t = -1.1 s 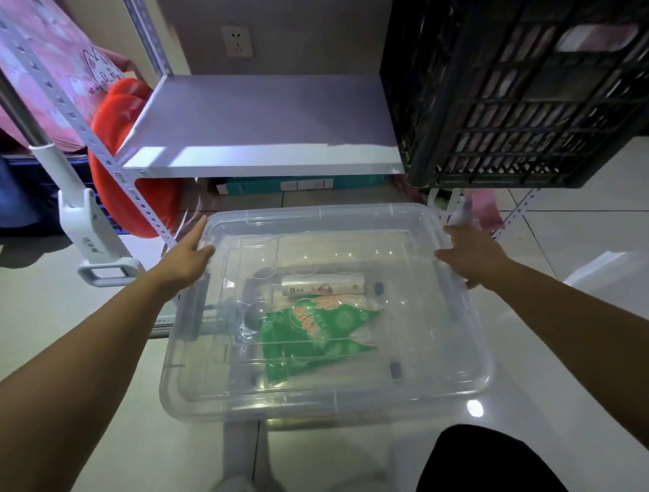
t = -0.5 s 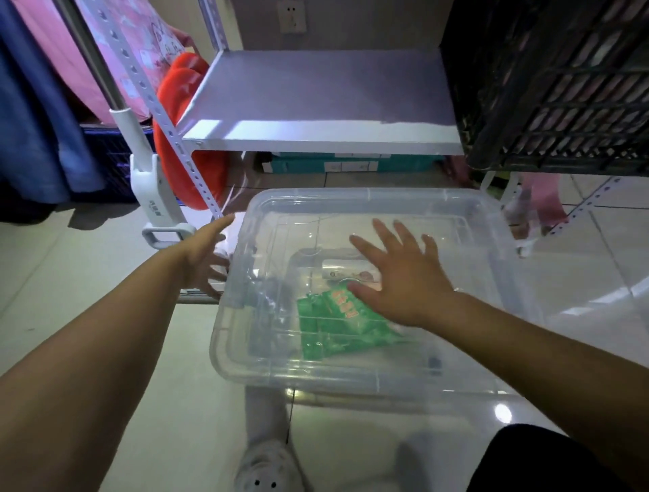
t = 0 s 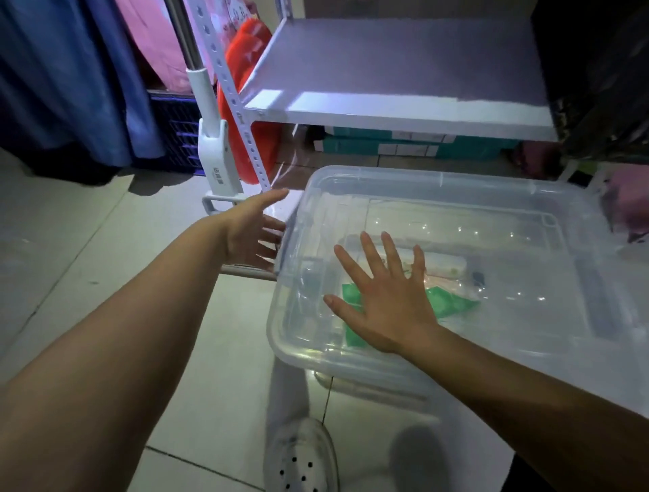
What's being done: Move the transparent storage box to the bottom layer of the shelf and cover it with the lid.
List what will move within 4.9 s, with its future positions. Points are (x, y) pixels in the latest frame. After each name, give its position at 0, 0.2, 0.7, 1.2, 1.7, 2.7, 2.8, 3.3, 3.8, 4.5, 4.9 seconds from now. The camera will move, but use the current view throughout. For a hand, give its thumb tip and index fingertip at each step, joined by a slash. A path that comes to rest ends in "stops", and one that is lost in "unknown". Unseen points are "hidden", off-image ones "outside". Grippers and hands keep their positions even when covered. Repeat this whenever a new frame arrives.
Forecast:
transparent storage box: (436, 294) (436, 294) (436, 294) (436, 294) (436, 294) (436, 294) (436, 294) (446, 298) (467, 319) (503, 16) outside
transparent box lid: (451, 274) (451, 274) (451, 274) (451, 274) (451, 274) (451, 274) (451, 274) (463, 273) (498, 242) outside outside
left hand: (294, 198)/(291, 238) (313, 246)/(292, 245) (313, 249)/(293, 243) (452, 261)/(432, 209) (459, 286)/(448, 234) (451, 286)/(442, 237) (432, 285)/(427, 240) (278, 330)/(286, 318) (274, 273)/(281, 261) outside outside
right hand: (328, 293)/(339, 243) (327, 291)/(339, 242) (329, 291)/(341, 241) (524, 289)/(518, 233) outside/(606, 263) (588, 270)/(609, 273) (591, 261)/(615, 264) (620, 377)/(616, 365) outside outside outside

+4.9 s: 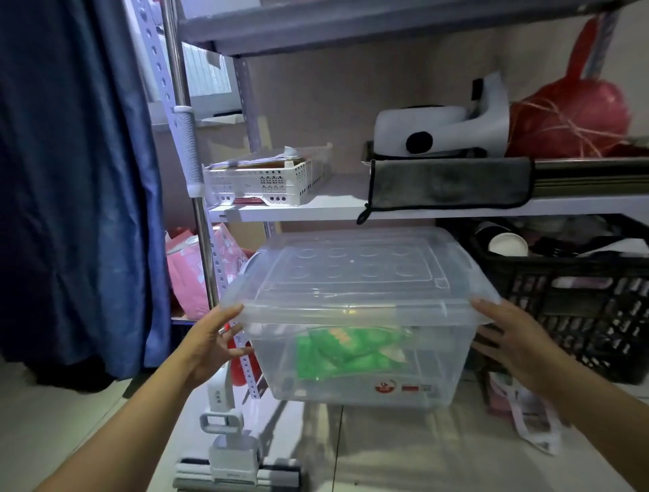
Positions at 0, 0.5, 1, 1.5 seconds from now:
transparent storage box: (357, 327) (351, 316) (350, 292) (354, 279)
transparent box lid: (357, 269) (350, 268) (347, 242) (355, 237)
left hand: (247, 310)/(249, 300) (246, 330)/(239, 284) (274, 282)/(278, 261) (281, 268)/(283, 245)
right hand: (465, 300)/(462, 290) (442, 324)/(452, 302) (429, 284)/(431, 265) (421, 269)/(423, 241)

